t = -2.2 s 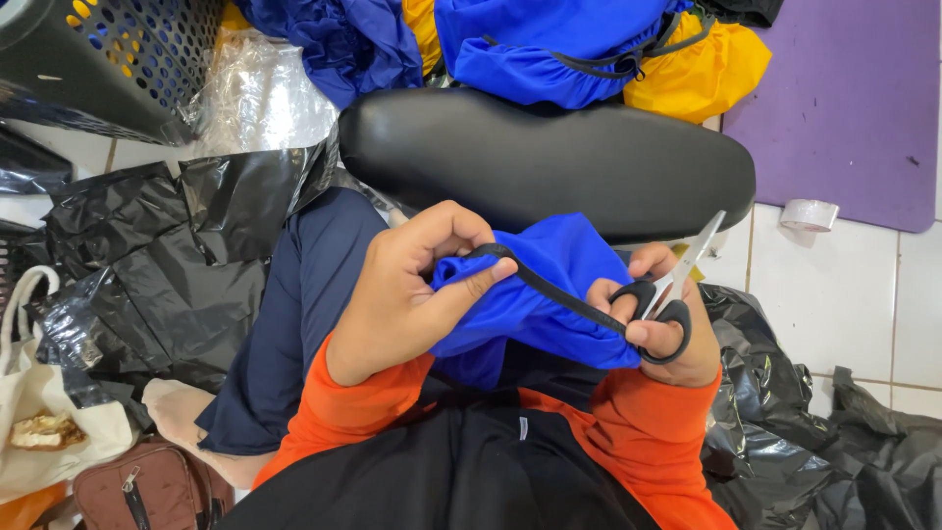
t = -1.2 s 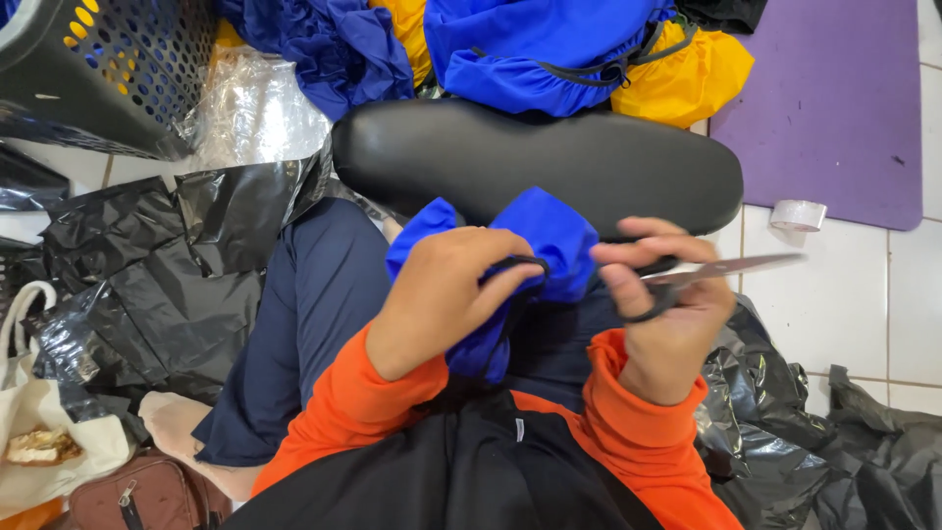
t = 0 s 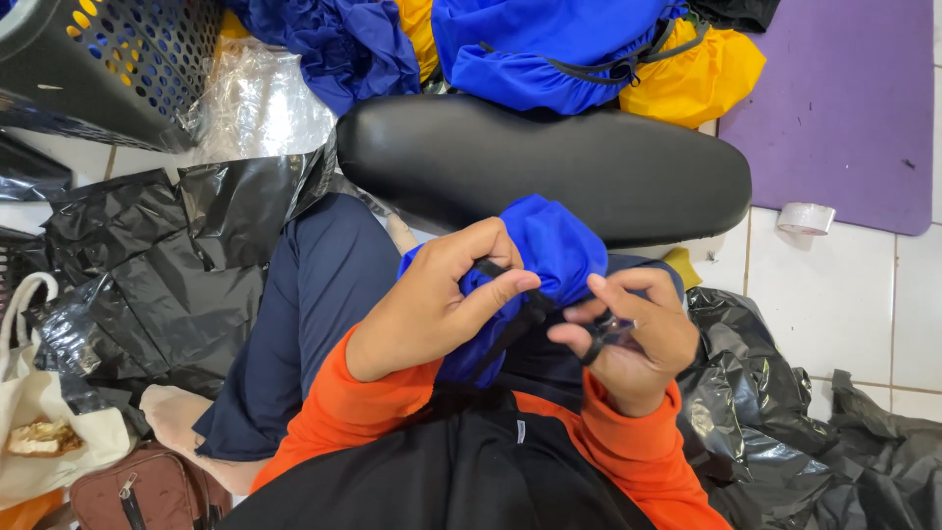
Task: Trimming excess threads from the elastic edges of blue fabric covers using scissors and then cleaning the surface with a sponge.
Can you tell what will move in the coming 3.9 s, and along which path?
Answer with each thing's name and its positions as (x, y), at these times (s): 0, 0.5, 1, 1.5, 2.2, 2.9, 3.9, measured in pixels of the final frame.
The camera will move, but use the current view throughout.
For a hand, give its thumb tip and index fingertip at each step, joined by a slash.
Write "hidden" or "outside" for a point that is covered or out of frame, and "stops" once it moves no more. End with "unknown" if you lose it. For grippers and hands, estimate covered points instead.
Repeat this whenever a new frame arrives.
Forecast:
black-handled scissors: (609, 328) (581, 360) (572, 359) (577, 364) (571, 363) (579, 353) (583, 340)
left hand: (532, 266)/(501, 285) (537, 288)/(498, 290) (540, 297)/(490, 295) (544, 298)/(495, 294) (540, 298)/(489, 293) (550, 296)/(504, 294) (547, 286)/(520, 293)
right hand: (549, 326)/(593, 282) (638, 418)/(551, 417) (629, 407)/(550, 419) (645, 409)/(563, 429) (630, 418)/(558, 428) (542, 378)/(580, 328) (565, 334)/(591, 316)

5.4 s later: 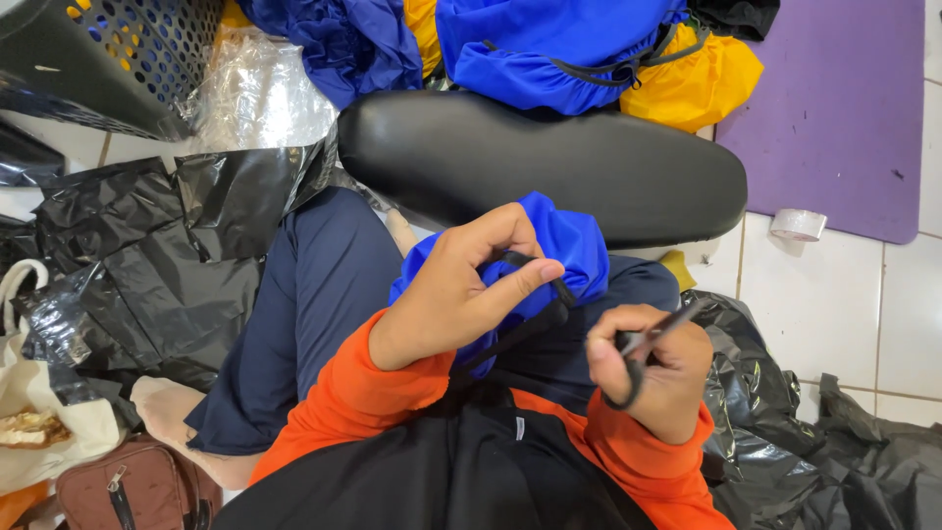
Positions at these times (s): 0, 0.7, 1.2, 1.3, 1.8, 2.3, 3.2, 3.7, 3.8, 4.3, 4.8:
black-handled scissors: (645, 343) (583, 317) (587, 315) (589, 317) (581, 319) (636, 329) (679, 309) (687, 299) (689, 301) (620, 320) (604, 313)
left hand: (557, 264)/(523, 276) (552, 256)/(512, 269) (550, 256)/(511, 270) (551, 257)/(511, 269) (553, 256)/(513, 270) (575, 268)/(533, 279) (580, 312)/(595, 309) (572, 306)/(583, 302) (567, 303)/(577, 298) (557, 286)/(569, 283) (562, 282)/(571, 285)
right hand: (593, 339)/(597, 351) (555, 317)/(610, 319) (567, 310)/(606, 307) (568, 307)/(603, 312) (538, 336)/(600, 306) (583, 293)/(623, 261) (587, 296)/(635, 264) (610, 289)/(650, 261) (612, 293)/(652, 265) (580, 325)/(618, 291) (597, 311)/(623, 293)

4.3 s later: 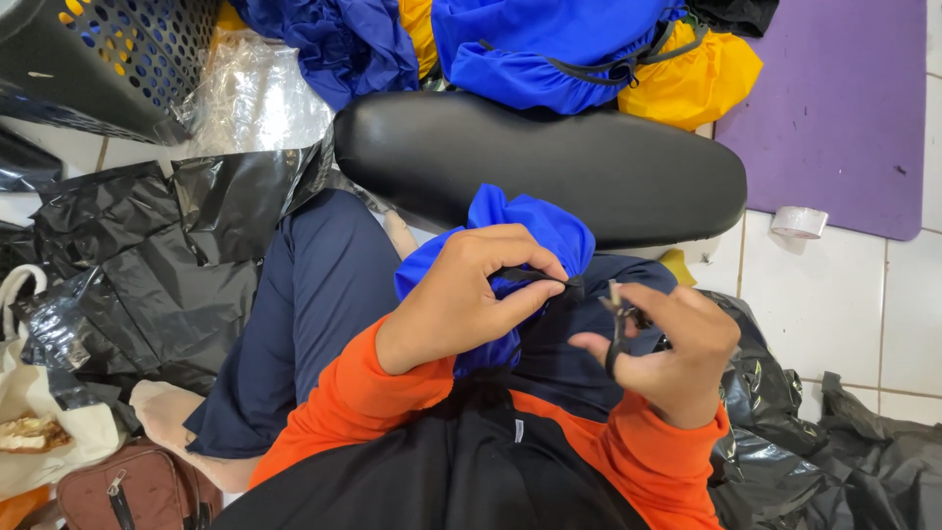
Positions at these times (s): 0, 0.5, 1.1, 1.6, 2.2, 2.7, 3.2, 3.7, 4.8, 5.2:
black-handled scissors: (618, 318) (603, 311) (599, 299) (600, 293) (679, 304) (627, 313) (656, 323) (641, 352) (614, 315) (617, 315)
blue fabric cover with black elastic edge: (500, 266) (506, 271) (500, 271) (499, 273) (502, 273) (508, 262) (521, 257) (530, 261) stops
left hand: (554, 284)/(565, 281) (558, 280)/(568, 283) (550, 268)/(561, 270) (549, 266)/(557, 267) (552, 260)/(561, 261) (560, 268)/(571, 278) (573, 300)/(586, 266) (570, 307)/(577, 250) (567, 293)/(572, 242) (569, 291)/(573, 240)
right hand: (579, 323)/(617, 289) (595, 309)/(621, 290) (593, 291)/(620, 283) (596, 279)/(619, 275) (605, 291)/(647, 258) (571, 293)/(611, 249) (590, 295)/(632, 274) (588, 400)/(602, 326) (598, 316)/(626, 298) (603, 307)/(630, 299)

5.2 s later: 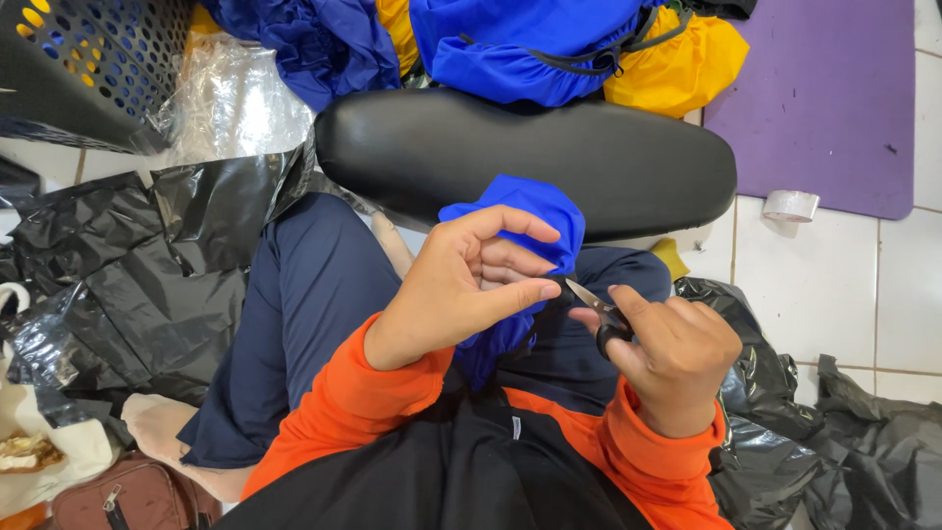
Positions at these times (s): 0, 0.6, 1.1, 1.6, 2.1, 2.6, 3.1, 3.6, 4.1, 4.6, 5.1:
black-handled scissors: (603, 311) (598, 313) (593, 311) (590, 299) (590, 297) (636, 315) (703, 267) (596, 325) (602, 324) (603, 318) (606, 314)
left hand: (552, 291)/(554, 239) (547, 296)/(558, 242) (545, 296)/(558, 240) (546, 283)/(555, 229) (547, 282)/(556, 232) (545, 285)/(556, 235) (553, 313)/(572, 263) (551, 295)/(566, 277) stops
right hand: (590, 303)/(616, 295) (566, 325)/(606, 296) (574, 318)/(609, 297) (576, 306)/(610, 288) (580, 301)/(612, 287) (592, 282)/(623, 275) (657, 238)/(669, 239) (567, 318)/(607, 302) (583, 316)/(620, 306) (587, 310)/(620, 301) (609, 302)/(620, 294)

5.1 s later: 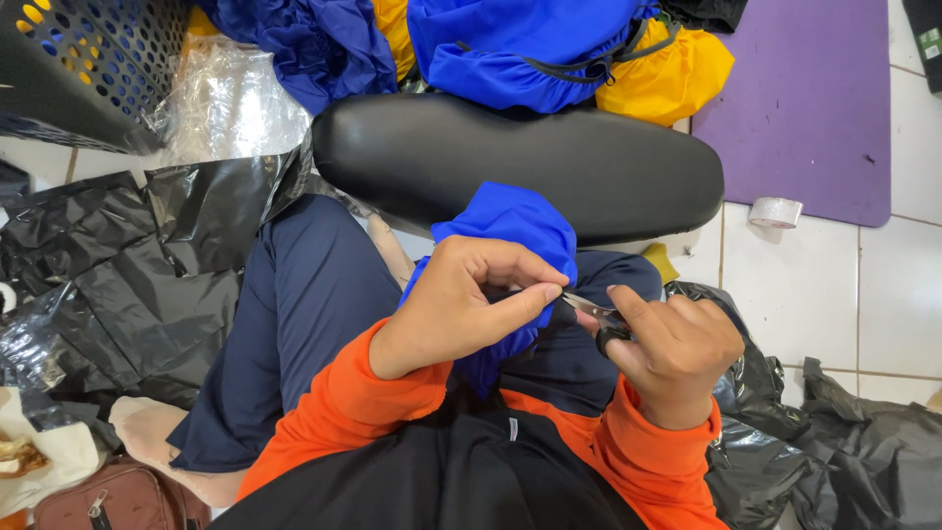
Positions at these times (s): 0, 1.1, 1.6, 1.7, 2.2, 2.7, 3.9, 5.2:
black-handled scissors: (602, 314) (664, 317) (723, 375) (726, 375) (669, 332) (599, 338) (629, 344) (675, 284)
blue fabric cover with black elastic edge: (500, 269) (520, 272) (561, 270) (561, 273) (510, 271) (499, 265) stops
left hand: (555, 289)/(568, 282) (520, 279)/(543, 270) (527, 299)/(544, 294) (529, 301)/(546, 292) (543, 301)/(549, 275) (540, 299)/(553, 281) (541, 284)/(566, 279) (570, 304)/(597, 286)
right hand: (604, 302)/(615, 294) (601, 279)/(637, 262) (666, 309)/(715, 313) (669, 309)/(715, 313) (605, 295)/(648, 279) (562, 349)/(591, 318) (561, 311)/(603, 294) (586, 306)/(615, 276)

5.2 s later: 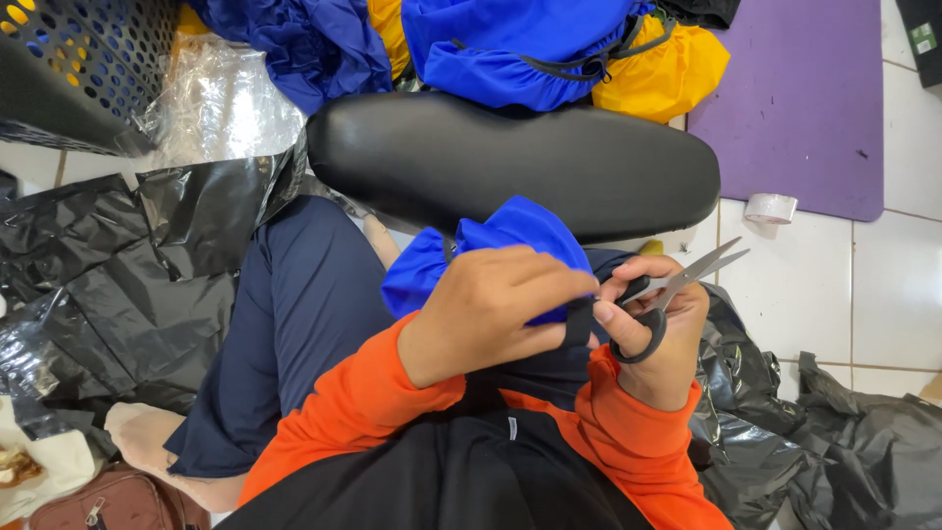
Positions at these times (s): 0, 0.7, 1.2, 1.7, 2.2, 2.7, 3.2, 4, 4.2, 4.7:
black-handled scissors: (674, 283) (688, 309) (616, 354) (601, 333) (610, 335) (583, 336) (582, 323) (595, 319) stops
blue fabric cover with black elastic edge: (496, 265) (513, 290) (512, 273) (507, 270) (511, 270) (516, 259) (503, 253) (508, 250) (503, 250) (511, 253)
left hand: (570, 304)/(597, 286) (566, 267)/(576, 288) (565, 260)/(581, 282) (564, 267)/(564, 300) (566, 268)/(579, 279) (559, 241)/(541, 267) (556, 246)/(547, 276) (584, 267)/(582, 269) (588, 272)/(586, 268) (588, 276)/(588, 264)
right hand: (585, 305)/(614, 275) (612, 305)/(643, 275) (681, 412)/(572, 414) (653, 379)/(560, 391) (644, 391)/(561, 376) (531, 356)/(564, 319) (541, 355)/(555, 334) (548, 336)/(568, 339) (551, 334)/(569, 337) (557, 334)/(573, 331)

